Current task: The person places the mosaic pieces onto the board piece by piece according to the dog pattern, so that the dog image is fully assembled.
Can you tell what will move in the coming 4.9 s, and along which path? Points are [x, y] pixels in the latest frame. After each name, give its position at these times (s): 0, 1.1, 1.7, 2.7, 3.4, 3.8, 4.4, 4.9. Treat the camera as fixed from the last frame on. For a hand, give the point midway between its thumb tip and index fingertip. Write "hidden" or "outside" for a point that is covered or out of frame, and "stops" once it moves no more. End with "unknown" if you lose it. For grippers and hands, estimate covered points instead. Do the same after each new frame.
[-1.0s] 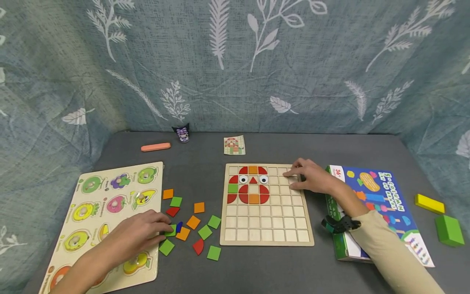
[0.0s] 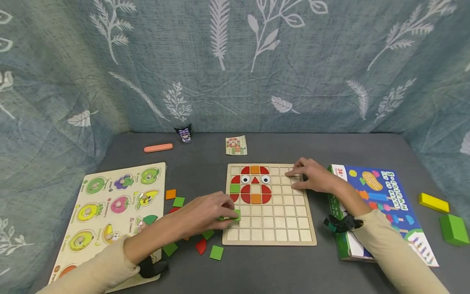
light green square tile: [235, 215] [257, 210] stops
light green square tile: [170, 248] [170, 248] [170, 248] [170, 248] [172, 245] [203, 232] [249, 223] [257, 222]
left hand: [225, 219] [246, 212] [221, 212] [167, 250] [168, 247] [198, 234] [239, 226] [246, 225]

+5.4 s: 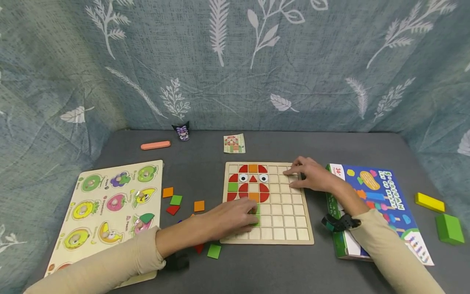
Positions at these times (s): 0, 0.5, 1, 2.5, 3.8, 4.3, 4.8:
light green square tile: [176, 200] [176, 200] [176, 200] [181, 195] [250, 232] [256, 232] [255, 232]
left hand: [245, 224] [213, 223] [164, 201] [173, 197] [238, 234] [245, 235] [237, 240]

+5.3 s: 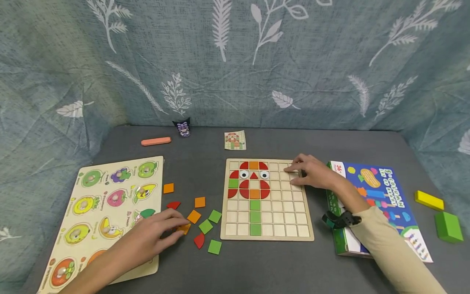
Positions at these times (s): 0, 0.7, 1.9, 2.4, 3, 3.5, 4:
orange square tile: [169, 188] [169, 188] [191, 189] [262, 200] [267, 206] stops
left hand: [181, 227] [162, 198] [188, 188] [253, 201] [258, 208] [259, 208] [249, 209]

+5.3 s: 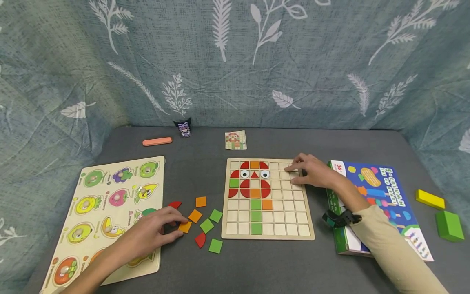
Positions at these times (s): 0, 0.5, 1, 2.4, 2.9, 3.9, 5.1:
orange square tile: [184, 227] [185, 226] [242, 218] [268, 216] stops
orange square tile: [201, 202] [201, 202] [201, 202] [201, 202] [201, 202] [205, 200] [278, 205]
left hand: [179, 226] [180, 226] [235, 219] [246, 216] [195, 199] [199, 200] [269, 207]

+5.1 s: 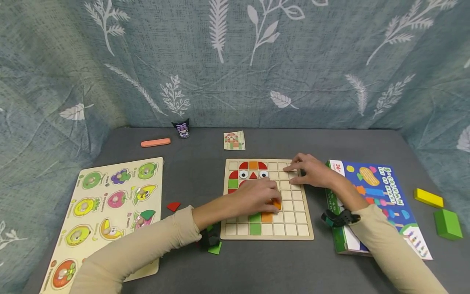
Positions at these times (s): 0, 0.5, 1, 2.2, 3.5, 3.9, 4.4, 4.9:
orange square tile: hidden hidden hidden [193, 217] [220, 215] [267, 222] [280, 217] [279, 217]
left hand: [268, 207] [269, 207] [237, 207] [188, 218] [214, 218] [256, 222] [271, 219] [270, 221]

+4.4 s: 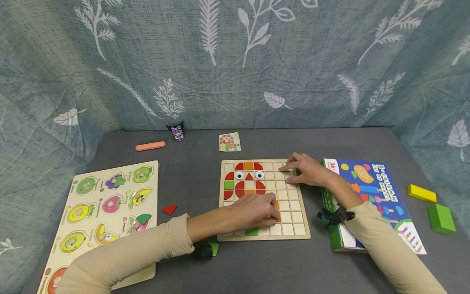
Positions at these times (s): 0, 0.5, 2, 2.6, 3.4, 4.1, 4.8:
dark green quarter-circle tile: hidden hidden [143, 217] [144, 218] [234, 207] [283, 206] [283, 205]
left hand: [267, 219] [266, 221] [145, 216] [144, 218] [228, 207] [274, 207] [262, 213]

